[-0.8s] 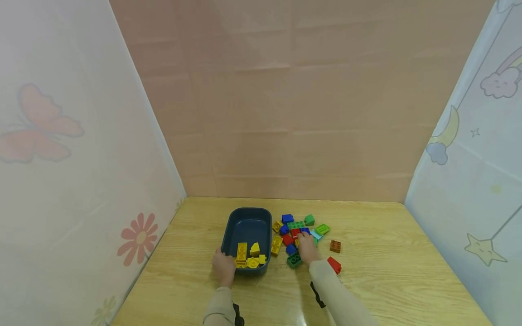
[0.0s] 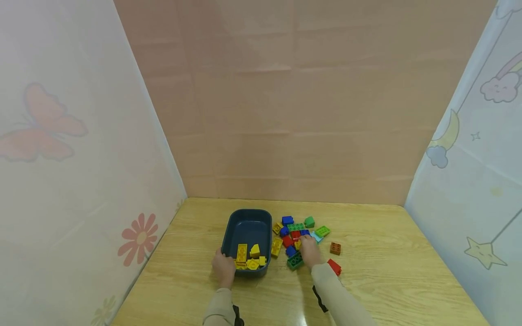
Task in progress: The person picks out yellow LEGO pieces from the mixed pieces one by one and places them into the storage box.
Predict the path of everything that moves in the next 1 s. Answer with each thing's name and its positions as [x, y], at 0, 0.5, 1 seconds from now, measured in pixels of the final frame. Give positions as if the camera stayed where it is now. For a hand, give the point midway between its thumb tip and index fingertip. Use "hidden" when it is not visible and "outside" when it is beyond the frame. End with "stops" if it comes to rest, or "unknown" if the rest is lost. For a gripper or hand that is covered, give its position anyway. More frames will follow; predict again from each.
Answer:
yellow square LEGO brick: [299, 244] [299, 237] [294, 233]
right hand: [304, 246] [304, 239] [297, 236]

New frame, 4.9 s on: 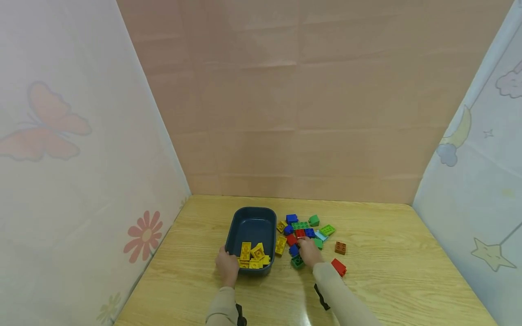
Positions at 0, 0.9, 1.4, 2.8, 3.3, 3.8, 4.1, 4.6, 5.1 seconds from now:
small yellow LEGO brick: [300, 244] [300, 245] [299, 246] [273, 234] [253, 246] [248, 254] [247, 255] [249, 255] [252, 254]
right hand: [303, 250] [303, 254] [303, 254] [274, 239] [253, 253] [247, 267] [247, 269] [248, 269] [254, 250]

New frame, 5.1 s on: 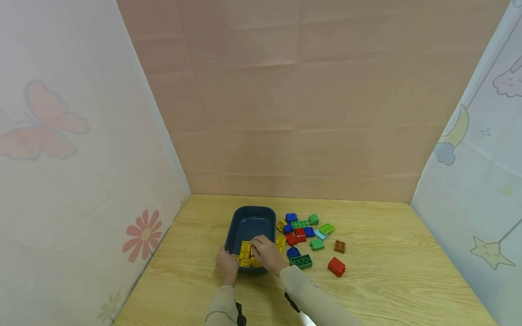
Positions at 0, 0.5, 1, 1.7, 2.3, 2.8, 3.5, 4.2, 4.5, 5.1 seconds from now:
long yellow LEGO plate: [281, 244] [281, 244] [281, 244] [280, 241] [280, 244] [281, 240] [283, 230] [268, 230] [260, 237] [256, 247]
right hand: [253, 249] [278, 237] [277, 246] [280, 254] [282, 255] [284, 252] [285, 241] [270, 240] [263, 248] [259, 257]

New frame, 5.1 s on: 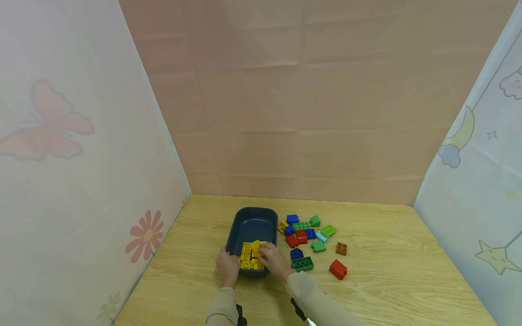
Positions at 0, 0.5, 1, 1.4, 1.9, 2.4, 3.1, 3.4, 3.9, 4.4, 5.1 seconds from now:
dark yellow square LEGO piece: [283, 226] [283, 226] [283, 226] [283, 226] [282, 226] [281, 226] [283, 225] [282, 228] [282, 232] [283, 235] [272, 224]
right hand: [261, 259] [261, 262] [264, 254] [282, 238] [286, 236] [284, 235] [284, 235] [285, 239] [283, 243] [285, 245] [274, 228]

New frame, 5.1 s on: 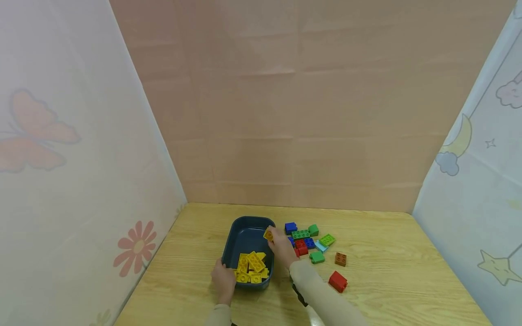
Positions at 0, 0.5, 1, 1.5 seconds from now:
dark yellow square LEGO piece: [269, 235] [265, 247] [264, 253] [265, 253]
right hand: [271, 238] [270, 253] [272, 258] [274, 252]

